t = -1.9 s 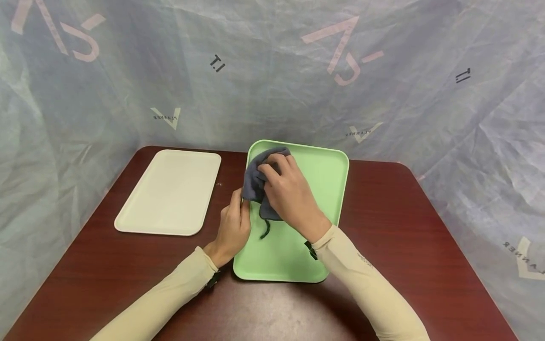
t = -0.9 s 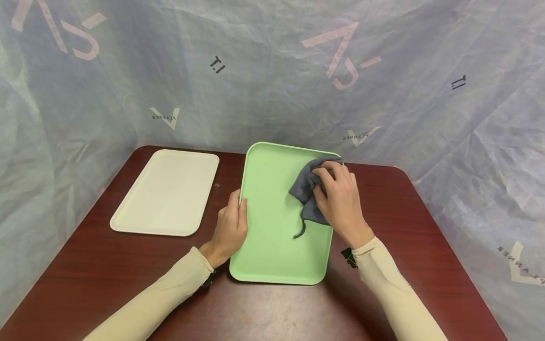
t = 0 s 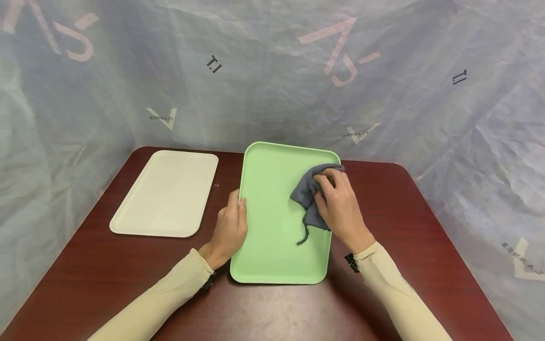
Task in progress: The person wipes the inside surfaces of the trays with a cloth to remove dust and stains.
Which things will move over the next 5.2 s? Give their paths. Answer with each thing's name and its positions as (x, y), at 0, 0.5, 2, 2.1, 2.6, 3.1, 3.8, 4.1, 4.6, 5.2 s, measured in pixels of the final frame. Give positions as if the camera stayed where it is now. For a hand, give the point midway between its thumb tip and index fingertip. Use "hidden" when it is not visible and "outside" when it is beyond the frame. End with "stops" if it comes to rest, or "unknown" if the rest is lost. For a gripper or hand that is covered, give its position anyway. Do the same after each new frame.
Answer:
dark blue-gray cloth with a drawstring: (319, 194) (290, 193) (271, 193) (276, 193) (307, 195) (325, 197) (321, 202) (308, 200) (267, 192) (259, 201)
right hand: (316, 184) (286, 183) (267, 186) (273, 186) (304, 187) (323, 187) (317, 192) (304, 191) (260, 184) (250, 195)

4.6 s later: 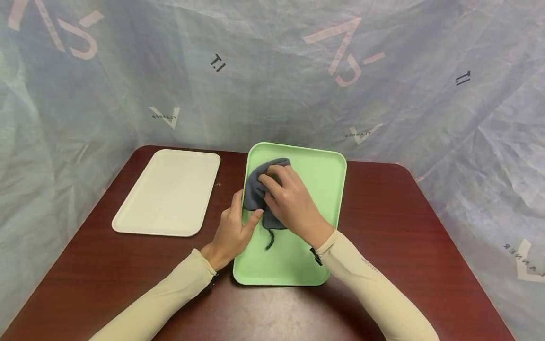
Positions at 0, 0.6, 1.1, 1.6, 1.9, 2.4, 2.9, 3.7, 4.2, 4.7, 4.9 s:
dark blue-gray cloth with a drawstring: (271, 192) (263, 201) (274, 200) (299, 199) (320, 200) (324, 200) (323, 207) (277, 194) (264, 193) (267, 201) (276, 203)
right hand: (264, 184) (253, 194) (268, 193) (297, 191) (319, 188) (325, 190) (321, 198) (273, 184) (253, 184) (260, 193) (270, 195)

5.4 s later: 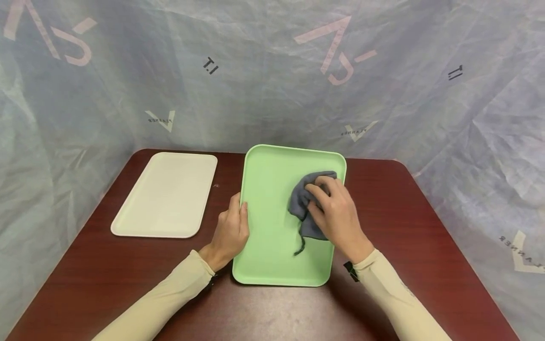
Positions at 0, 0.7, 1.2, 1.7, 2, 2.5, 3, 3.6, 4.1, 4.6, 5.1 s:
dark blue-gray cloth with a drawstring: (314, 204) (327, 211) (305, 207) (262, 205) (265, 208) (268, 217) (284, 219) (316, 221) (323, 219) (322, 225) (315, 226)
left hand: (247, 198) (247, 199) (251, 203) (253, 206) (255, 207) (256, 207) (255, 205) stops
right hand: (308, 193) (324, 200) (298, 197) (252, 196) (254, 199) (254, 212) (275, 214) (312, 214) (321, 209) (321, 216) (312, 216)

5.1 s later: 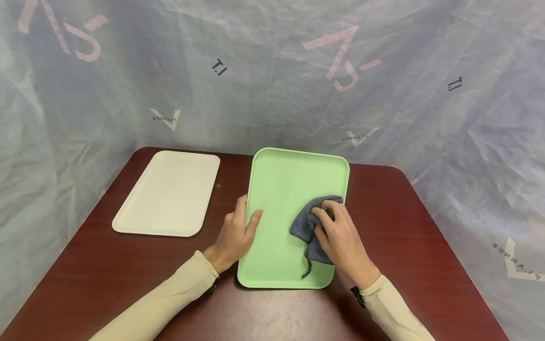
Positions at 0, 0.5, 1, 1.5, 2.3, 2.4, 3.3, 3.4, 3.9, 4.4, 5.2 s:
dark blue-gray cloth with a drawstring: (318, 227) (284, 221) (269, 219) (272, 227) (291, 229) (298, 229) (326, 232) (326, 234) (325, 239) (302, 234) (274, 231)
right hand: (315, 218) (274, 215) (257, 213) (259, 225) (282, 225) (289, 226) (322, 225) (322, 228) (319, 231) (294, 229) (259, 227)

